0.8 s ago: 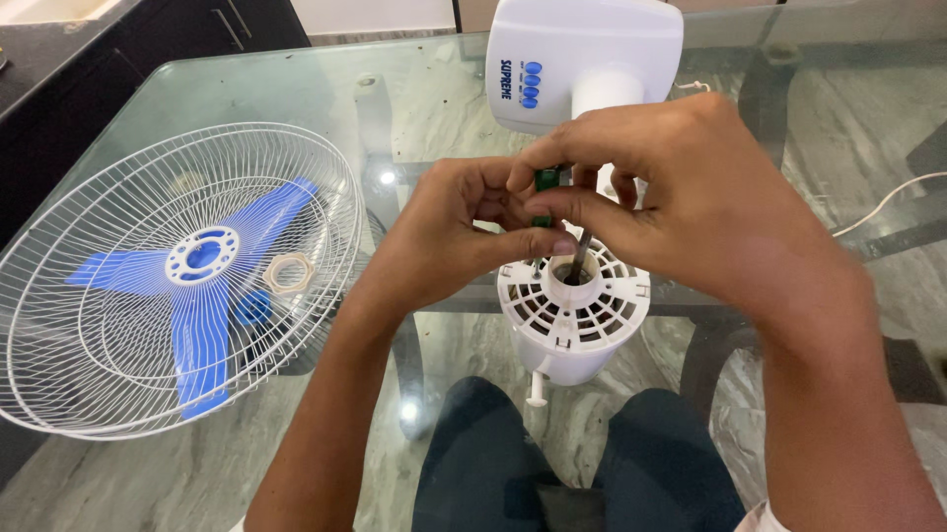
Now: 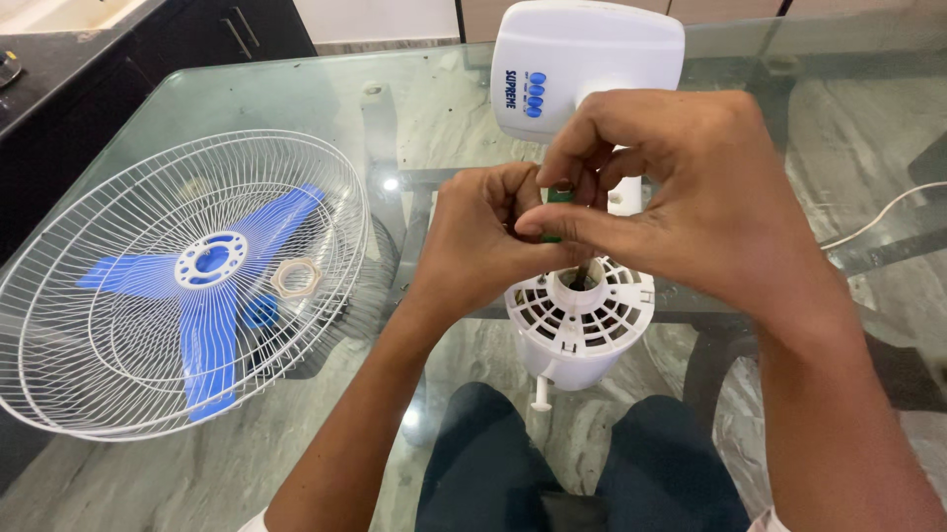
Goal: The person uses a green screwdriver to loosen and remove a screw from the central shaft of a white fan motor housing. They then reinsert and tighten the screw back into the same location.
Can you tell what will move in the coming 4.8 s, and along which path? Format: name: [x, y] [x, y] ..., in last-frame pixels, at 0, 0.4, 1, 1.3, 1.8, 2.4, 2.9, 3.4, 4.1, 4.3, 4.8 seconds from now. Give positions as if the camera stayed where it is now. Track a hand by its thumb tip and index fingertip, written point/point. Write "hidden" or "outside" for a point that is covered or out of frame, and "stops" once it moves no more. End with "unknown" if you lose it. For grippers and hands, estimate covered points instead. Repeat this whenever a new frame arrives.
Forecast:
green screwdriver: [556, 216] [551, 232] [559, 209] [551, 219] [544, 233] [552, 225] [548, 219] [545, 220] [518, 242] [503, 365] hidden
left hand: [581, 248]/[537, 233] [585, 263]/[578, 212] [567, 258]/[572, 235] [575, 255]/[574, 209] [572, 282]/[571, 235] [557, 271]/[543, 246] [526, 287]/[532, 265] [529, 291]/[532, 271] [526, 288]/[537, 272] [526, 290]/[532, 269] [541, 302]/[535, 273]
right hand: [522, 216]/[554, 180] [565, 226]/[514, 205] [540, 247]/[514, 196] [537, 200]/[542, 167] [555, 246]/[509, 218] [531, 231]/[543, 177] [583, 214]/[511, 166] [527, 238]/[506, 197] [544, 244]/[506, 187] [539, 271]/[508, 233] [534, 301]/[515, 288]

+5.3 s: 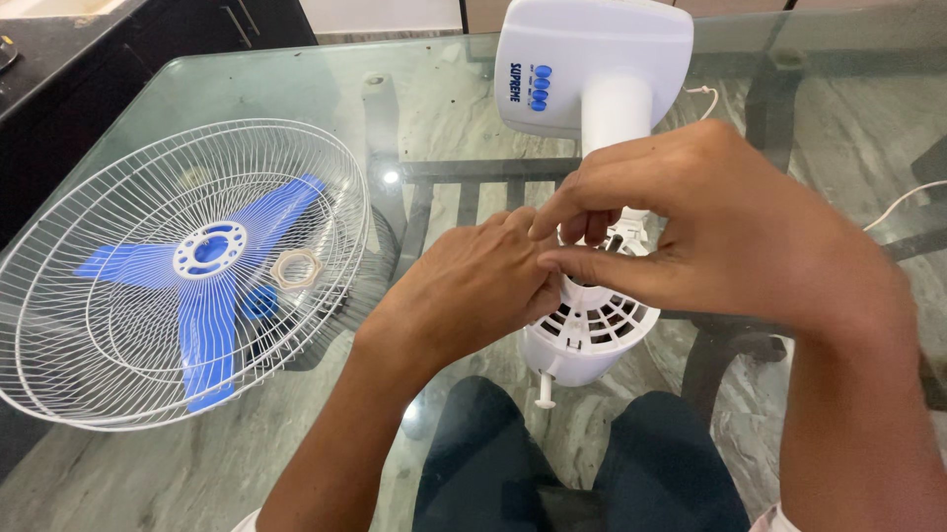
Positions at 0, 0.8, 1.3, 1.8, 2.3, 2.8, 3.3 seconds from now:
left hand: [557, 278]/[524, 270] [522, 289]/[515, 265] [497, 263]/[511, 251] [415, 287]/[427, 278] [408, 314]/[407, 312] [415, 301]/[415, 307] [439, 302]/[435, 299]
right hand: [554, 263]/[557, 236] [570, 242]/[570, 210] [557, 234]/[557, 207] [442, 318]/[439, 297] [410, 352]/[407, 328] [415, 347]/[414, 325] [431, 334]/[429, 311]

